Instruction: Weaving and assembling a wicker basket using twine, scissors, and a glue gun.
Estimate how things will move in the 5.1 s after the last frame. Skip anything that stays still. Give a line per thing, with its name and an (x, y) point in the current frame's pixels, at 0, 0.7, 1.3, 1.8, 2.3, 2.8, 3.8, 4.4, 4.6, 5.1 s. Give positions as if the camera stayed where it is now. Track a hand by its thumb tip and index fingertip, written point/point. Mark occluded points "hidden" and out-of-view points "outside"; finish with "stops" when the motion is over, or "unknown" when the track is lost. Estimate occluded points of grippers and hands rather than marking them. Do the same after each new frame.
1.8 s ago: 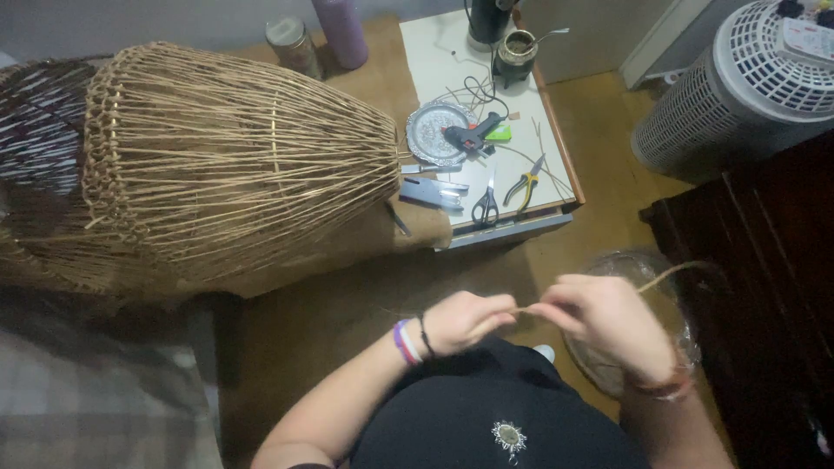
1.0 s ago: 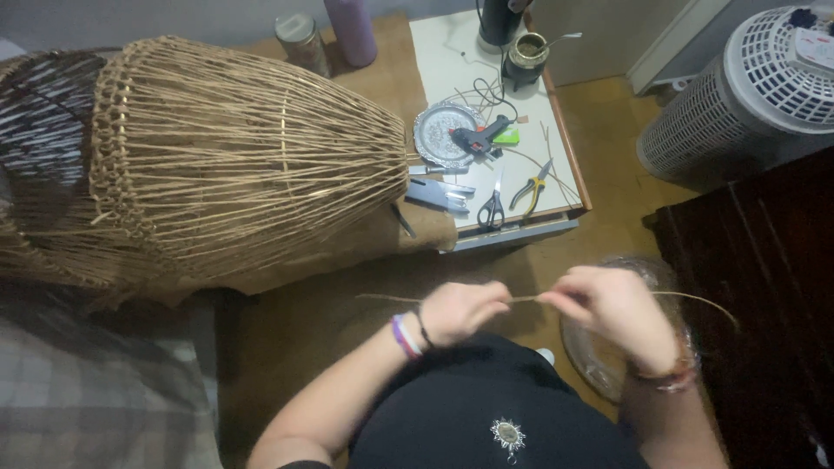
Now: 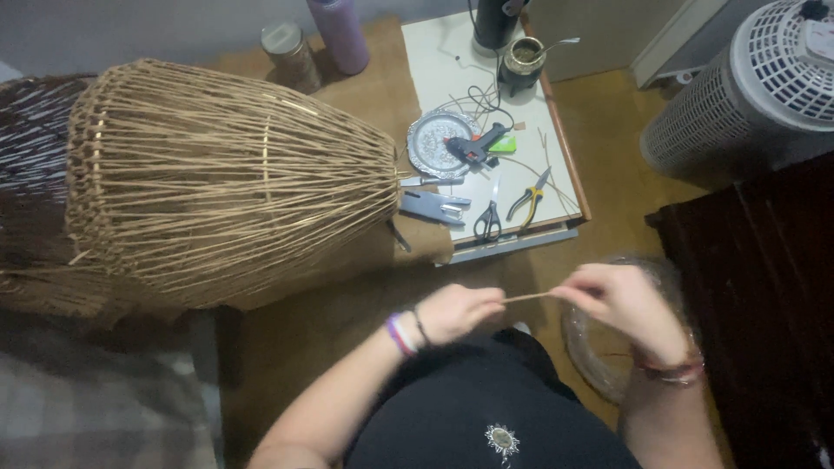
strand of tan twine: (521, 298) (492, 246) (489, 265) (532, 274) (617, 260) (711, 279) (738, 275) (796, 297) (793, 297) (682, 271)
black-handled scissors: (490, 214) (496, 208) (514, 208) (661, 295) (699, 334) (815, 274) outside outside outside (698, 274)
left hand: (500, 301)/(501, 309) (492, 244)/(495, 261) (487, 259)/(490, 267) (525, 272)/(527, 278) (603, 257)/(612, 266) (686, 283)/(687, 300) (740, 243)/(771, 262) (802, 300)/(815, 297) (797, 299)/(810, 296) (692, 269)/(702, 273)
right hand: (558, 293)/(561, 300) (485, 214)/(505, 213) (507, 191)/(518, 201) (629, 303)/(635, 275) (662, 349)/(658, 335) (761, 291)/(759, 246) outside/(775, 296) (820, 359)/(771, 309) (797, 345)/(771, 311) (695, 310)/(682, 279)

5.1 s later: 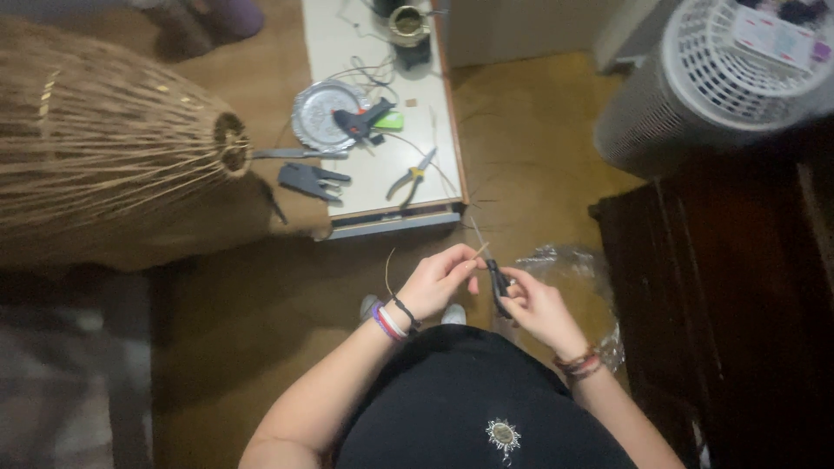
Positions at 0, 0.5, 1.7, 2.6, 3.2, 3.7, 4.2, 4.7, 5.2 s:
strand of tan twine: (467, 262) (348, 224) (276, 145) (269, 167) (265, 178) (278, 178) (314, 156) (348, 161) (317, 156)
black-handled scissors: (493, 267) (373, 200) (374, 183) stops
yellow-handled pliers: (413, 176) (413, 176) (408, 153) (282, 170) (253, 174) (262, 175) (303, 142) (333, 123) (324, 113)
left hand: (473, 260)/(487, 265) (349, 229)/(362, 231) (264, 147)/(279, 153) (261, 167)/(273, 176) (268, 181)/(263, 201) (278, 183)/(285, 195) (317, 159)/(320, 171) (349, 160)/(352, 172) (312, 156)/(322, 161)
right hand: (501, 303)/(500, 271) (357, 224)/(371, 198) (398, 172)/(441, 166) (345, 228)/(339, 189) (336, 230)/(330, 198) (347, 231)/(344, 213) (376, 208)/(375, 195) (395, 192)/(391, 173) (392, 180)/(406, 171)

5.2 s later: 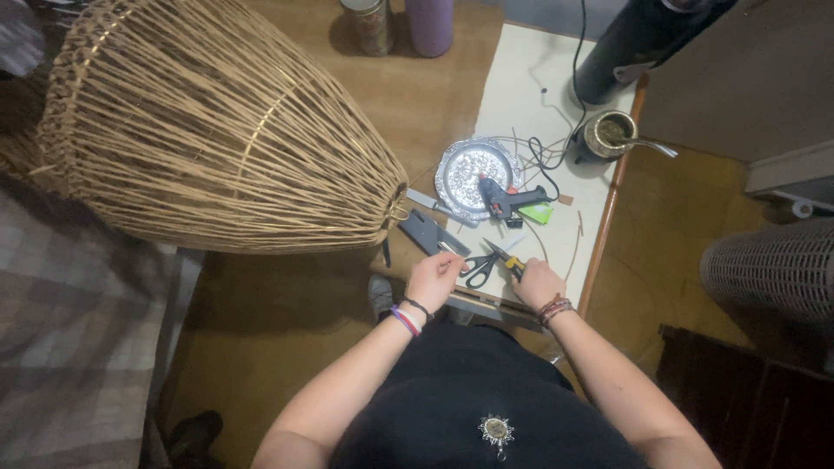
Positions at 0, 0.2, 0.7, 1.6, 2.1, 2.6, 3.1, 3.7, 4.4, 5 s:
strand of tan twine: (465, 259) (464, 257) (433, 255) (416, 252) (418, 258) (426, 259) (428, 260) (430, 260) (430, 260) (427, 254)
hot glue gun: (507, 201) (507, 201) (502, 200) (516, 176) (528, 252) (516, 265) (514, 266) (517, 262) (518, 268) (507, 248)
left hand: (461, 258)/(467, 266) (461, 255)/(465, 263) (429, 253)/(442, 259) (413, 260)/(417, 265) (412, 265)/(411, 268) (423, 268)/(421, 271) stops
right hand: (511, 280)/(528, 274) (509, 281)/(530, 268) (520, 200)/(516, 190) (515, 196)/(535, 194) (528, 269)/(538, 238) (514, 278)/(526, 252) (513, 279)/(524, 256) (518, 274)/(532, 254) (511, 287)/(515, 274) (498, 264)/(517, 240)

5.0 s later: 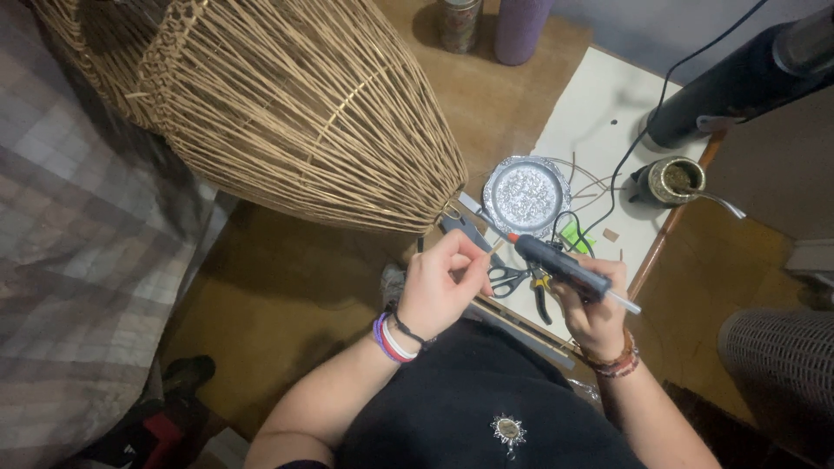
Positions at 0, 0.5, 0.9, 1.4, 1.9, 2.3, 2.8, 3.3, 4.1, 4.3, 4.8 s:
strand of tan twine: (491, 253) (447, 232) (281, 203) (110, 130) (126, 88) (116, 83) (122, 88) stops
hot glue gun: (562, 266) (516, 197) hidden hidden hidden hidden hidden hidden hidden hidden hidden
left hand: (487, 262)/(488, 269) (440, 239)/(446, 239) (278, 208)/(278, 216) (103, 136)/(112, 136) (119, 83)/(131, 88) (130, 94)/(120, 75) (132, 88)/(121, 86) (135, 93)/(130, 85) (128, 84)/(128, 79) (117, 87)/(115, 82) (101, 93)/(115, 81)
right hand: (549, 279)/(574, 260) (538, 200)/(537, 178) (459, 205)/(455, 192) (191, 189)/(191, 190) (165, 153)/(167, 152) (154, 128)/(153, 124) (152, 98)/(140, 91) (117, 66)/(109, 64) (166, 88)/(162, 86) (158, 94)/(164, 92) (148, 91)/(161, 88)

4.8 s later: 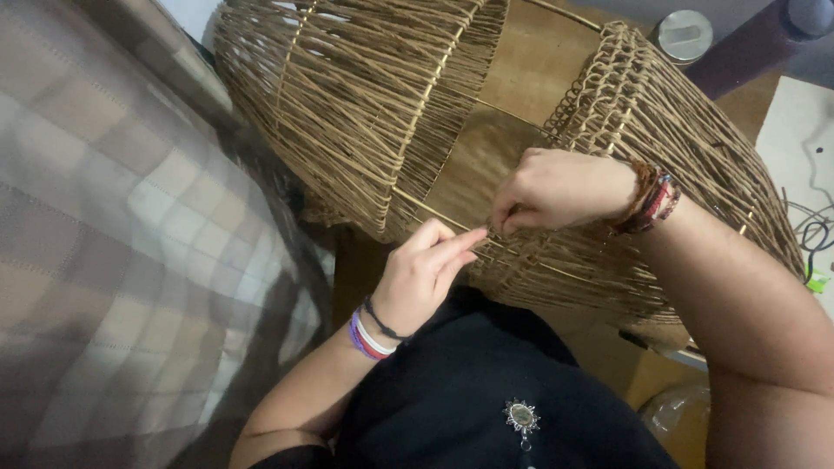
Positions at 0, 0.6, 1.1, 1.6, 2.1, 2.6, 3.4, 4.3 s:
left hand: (474, 253)/(483, 235) (488, 243)/(483, 242) (486, 245)/(487, 227) (487, 243)/(484, 233) (487, 240)/(485, 237) (486, 235)/(476, 241) (485, 233)/(489, 233) (493, 238)/(497, 233)
right hand: (500, 235)/(508, 228) (502, 233)/(510, 224) (500, 235)/(505, 232) (500, 236)/(505, 233) (501, 236)/(503, 234) (509, 231)/(505, 231) (501, 241)/(507, 225) (522, 250)/(516, 222)

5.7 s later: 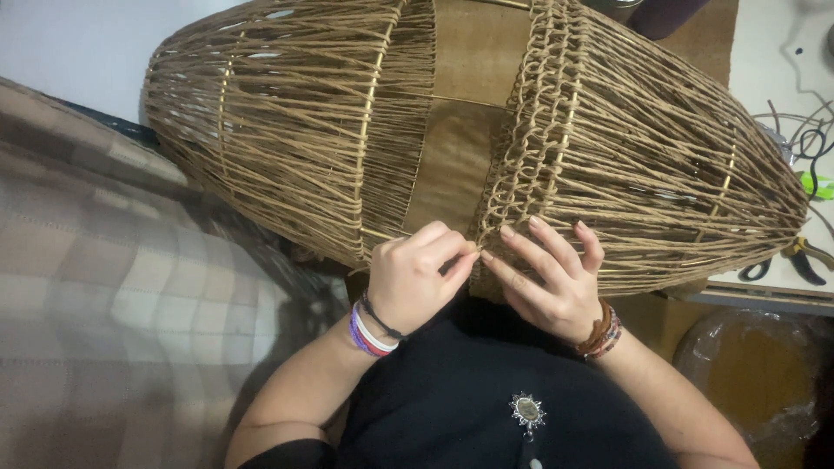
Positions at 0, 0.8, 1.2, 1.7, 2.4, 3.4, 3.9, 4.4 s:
large woven wicker basket: (472, 141) (465, 133) (460, 138) (467, 130) (469, 103) (498, 119) (512, 104) (499, 106)
strand of tan twine: (472, 250) (484, 234) (497, 226) (511, 207) (536, 160) (547, 162) (534, 154) (525, 163)
yellow-handled pliers: (801, 253) (801, 253) (801, 253) (801, 253) (801, 253) (801, 253) (808, 224) (662, 293)
left hand: (475, 250)/(464, 260) (486, 235)/(479, 244) (496, 229)/(489, 236) (514, 208)/(503, 218) (539, 161)/(530, 169) (543, 158)/(532, 172) (539, 150)/(535, 159) (537, 165)/(525, 158)
right hand: (502, 276)/(486, 263) (617, 278)/(661, 246) (646, 275)/(622, 259) (667, 256)/(615, 245) (689, 218)/(640, 212) (779, 234)/(790, 226) (797, 224)/(797, 219) (699, 254)/(675, 258)

